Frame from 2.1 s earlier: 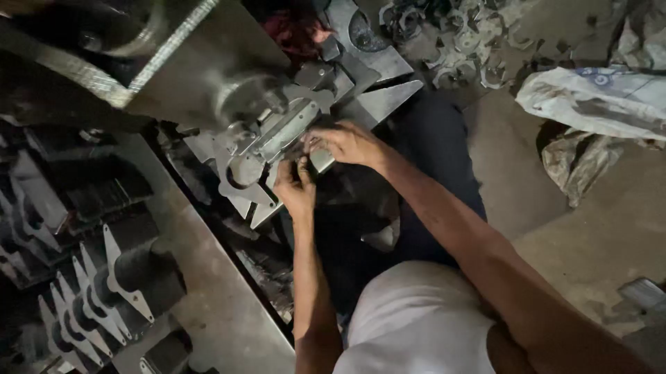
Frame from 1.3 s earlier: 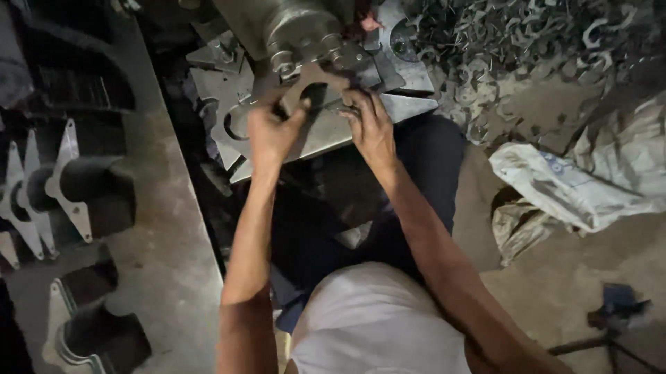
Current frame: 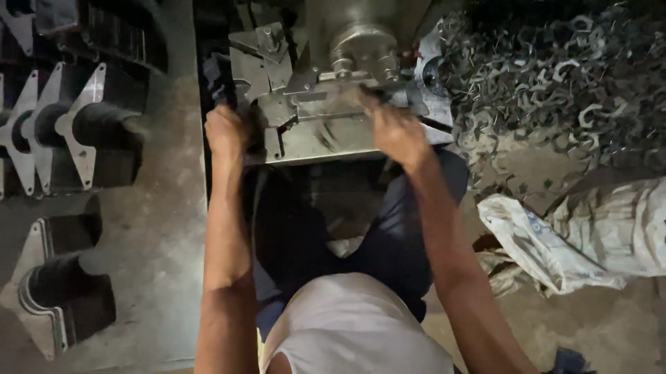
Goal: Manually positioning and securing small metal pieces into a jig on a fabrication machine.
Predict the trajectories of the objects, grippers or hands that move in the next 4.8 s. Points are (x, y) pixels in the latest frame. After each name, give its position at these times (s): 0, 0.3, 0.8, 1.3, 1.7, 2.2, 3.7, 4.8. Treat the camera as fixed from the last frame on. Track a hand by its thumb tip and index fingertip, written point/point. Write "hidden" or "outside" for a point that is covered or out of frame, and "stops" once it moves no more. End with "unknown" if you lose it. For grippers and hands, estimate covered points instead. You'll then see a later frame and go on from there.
flat notched metal plate: (239, 109) (260, 101) (328, 108) (320, 109) (352, 105) (364, 104) (357, 95) (359, 97)
left hand: (244, 112)/(230, 118) (257, 115)/(249, 113) (320, 110)/(322, 127) (333, 141)/(327, 136) (332, 126)/(336, 105) (338, 133)/(344, 124) (328, 127)/(321, 118) (255, 112)/(228, 101)
right hand: (374, 114)/(379, 104) (429, 123)/(411, 141) (351, 133)/(343, 148) (353, 121)/(348, 132) (377, 125)/(361, 131) (360, 143)/(348, 142) (386, 127)/(383, 105) (377, 114)/(382, 103)

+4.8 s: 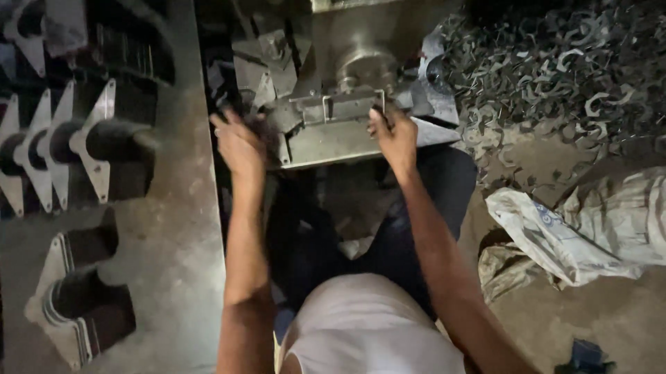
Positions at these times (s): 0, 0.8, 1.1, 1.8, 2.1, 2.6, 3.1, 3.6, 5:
flat notched metal plate: (258, 112) (300, 143) (320, 122) (348, 146) (342, 120) (347, 132) (381, 105) (397, 104) (372, 78)
left hand: (253, 119)/(226, 110) (289, 140)/(283, 139) (319, 120)/(319, 133) (338, 158)/(332, 152) (342, 143)/(345, 120) (329, 130)/(336, 117) (345, 135)/(350, 130) (353, 138)/(350, 134) (353, 104)/(346, 77)
right hand: (374, 113)/(379, 101) (357, 167)/(337, 185) (350, 146)/(343, 151) (357, 135)/(356, 151) (402, 121)/(380, 142) (381, 130)/(366, 121) (379, 141)/(368, 142) (378, 131)/(369, 122) (366, 121)/(385, 101)

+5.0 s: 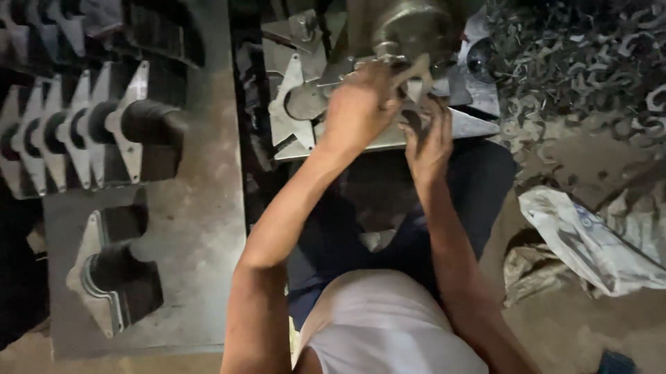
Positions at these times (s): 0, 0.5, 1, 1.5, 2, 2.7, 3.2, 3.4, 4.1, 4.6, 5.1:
flat notched metal plate: (414, 73) (383, 68) (383, 70) (398, 76) hidden hidden hidden hidden hidden hidden hidden
flat notched metal plate: (279, 106) (279, 106) (279, 106) (279, 106) (278, 95) (356, 100) (362, 104) (352, 97) (366, 65) (374, 94) (432, 89)
left hand: (390, 100)/(385, 70) (358, 105)/(352, 100) (358, 107)/(354, 100) (281, 92)/(262, 91) (268, 101)/(265, 101) (357, 111)/(354, 129) (357, 135)/(352, 133) (360, 139)/(352, 135) (372, 91)/(382, 63) (364, 107)/(363, 92) (376, 130)/(374, 127)
right hand: (403, 120)/(427, 99) (420, 96)/(417, 81) (421, 96)/(420, 84) (425, 97)/(423, 108) unknown

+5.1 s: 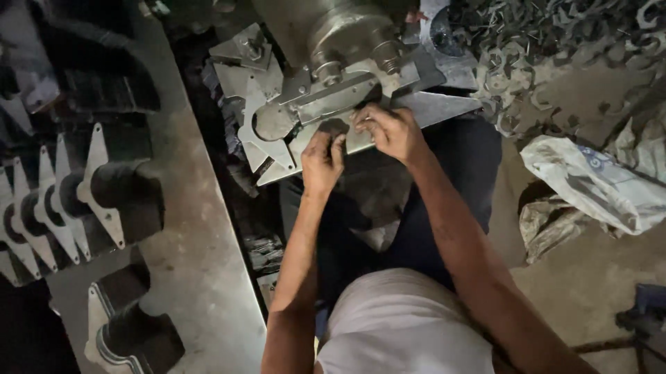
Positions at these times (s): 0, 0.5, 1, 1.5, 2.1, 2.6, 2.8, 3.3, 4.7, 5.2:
flat notched metal plate: (385, 85) (362, 88) (353, 74) (340, 78) (339, 77) hidden hidden hidden hidden hidden
flat notched metal plate: (248, 132) (248, 132) (248, 132) (248, 132) (243, 115) (247, 131) (245, 124) (236, 124) (274, 155) (319, 111)
left hand: (340, 137)/(338, 135) (349, 146)/(356, 128) (340, 104)/(331, 82) (317, 121)/(315, 121) (253, 124)/(228, 117) (217, 136)/(224, 145) (226, 138)/(227, 141) (227, 136)/(220, 132) (267, 141)/(264, 148) (319, 125)/(319, 135)
right hand: (369, 120)/(360, 121) (370, 104)/(393, 76) (374, 114)/(381, 93) (382, 98)/(375, 82) (367, 97)/(373, 81) (473, 70)/(439, 79) (379, 136)/(373, 148) (342, 175)/(342, 183) (347, 171)/(336, 185) (343, 124)/(344, 141)

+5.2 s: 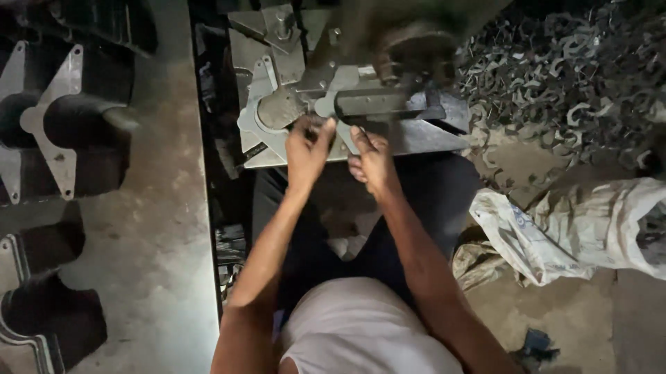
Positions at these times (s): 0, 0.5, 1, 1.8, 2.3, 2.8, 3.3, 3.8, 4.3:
flat notched metal plate: (329, 106) (324, 101) (346, 113) (400, 111) (406, 109) (390, 98) (368, 86) (375, 90) (368, 100)
left hand: (331, 120)/(326, 131) (335, 157)/(331, 157) (324, 114)/(328, 84) (357, 152)/(360, 137) (355, 158)/(353, 150) (368, 115)/(386, 88) (330, 122)/(322, 113) (335, 116)/(332, 111) (305, 113)/(290, 94)
right hand: (355, 127)/(350, 144) (352, 124)/(344, 138) (378, 127)/(361, 120) (377, 149)/(370, 135) (377, 139)/(375, 119) (386, 134)/(402, 118) (399, 123)/(399, 104) (401, 119)/(399, 102) (379, 116)/(394, 111)

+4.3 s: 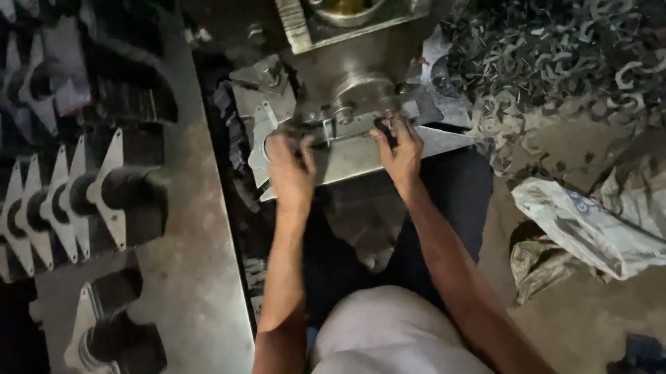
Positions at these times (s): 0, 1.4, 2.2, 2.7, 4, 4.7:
flat notched metal plate: (257, 154) (325, 131) (335, 144) (382, 118) (354, 110) (350, 107)
left hand: (306, 142)/(288, 130) (332, 162)/(330, 166) (312, 147)/(314, 131) (349, 164)/(348, 160) (333, 135)/(328, 116) (321, 144)/(319, 144)
right hand: (373, 128)/(387, 119) (355, 146)/(352, 164) (388, 144)/(373, 148) (366, 153)/(356, 144) (374, 145)/(382, 126) (383, 126)/(378, 112)

